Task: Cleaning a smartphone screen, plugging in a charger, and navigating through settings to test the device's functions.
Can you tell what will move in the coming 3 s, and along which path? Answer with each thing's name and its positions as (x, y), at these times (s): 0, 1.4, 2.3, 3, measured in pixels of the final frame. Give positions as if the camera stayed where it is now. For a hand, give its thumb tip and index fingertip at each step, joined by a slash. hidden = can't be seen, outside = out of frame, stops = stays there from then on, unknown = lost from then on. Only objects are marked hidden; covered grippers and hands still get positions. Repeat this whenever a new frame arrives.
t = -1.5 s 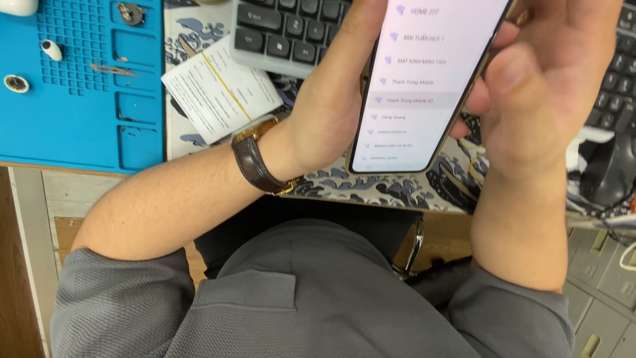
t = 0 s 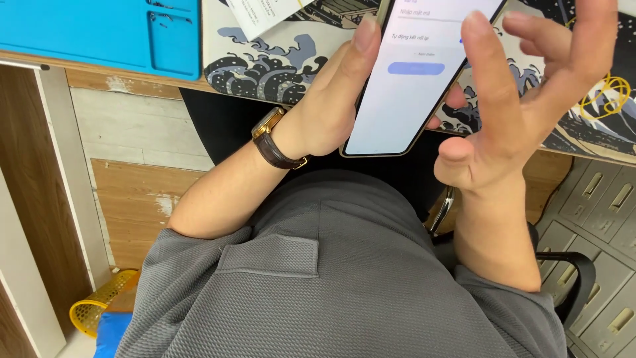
left hand: (365, 25)/(449, 84) (344, 13)/(426, 32) (346, 16)/(430, 44) (347, 21)/(411, 10)
right hand: (469, 154)/(480, 17) (445, 212)/(431, 103) (407, 216)/(391, 109) (417, 222)/(398, 110)

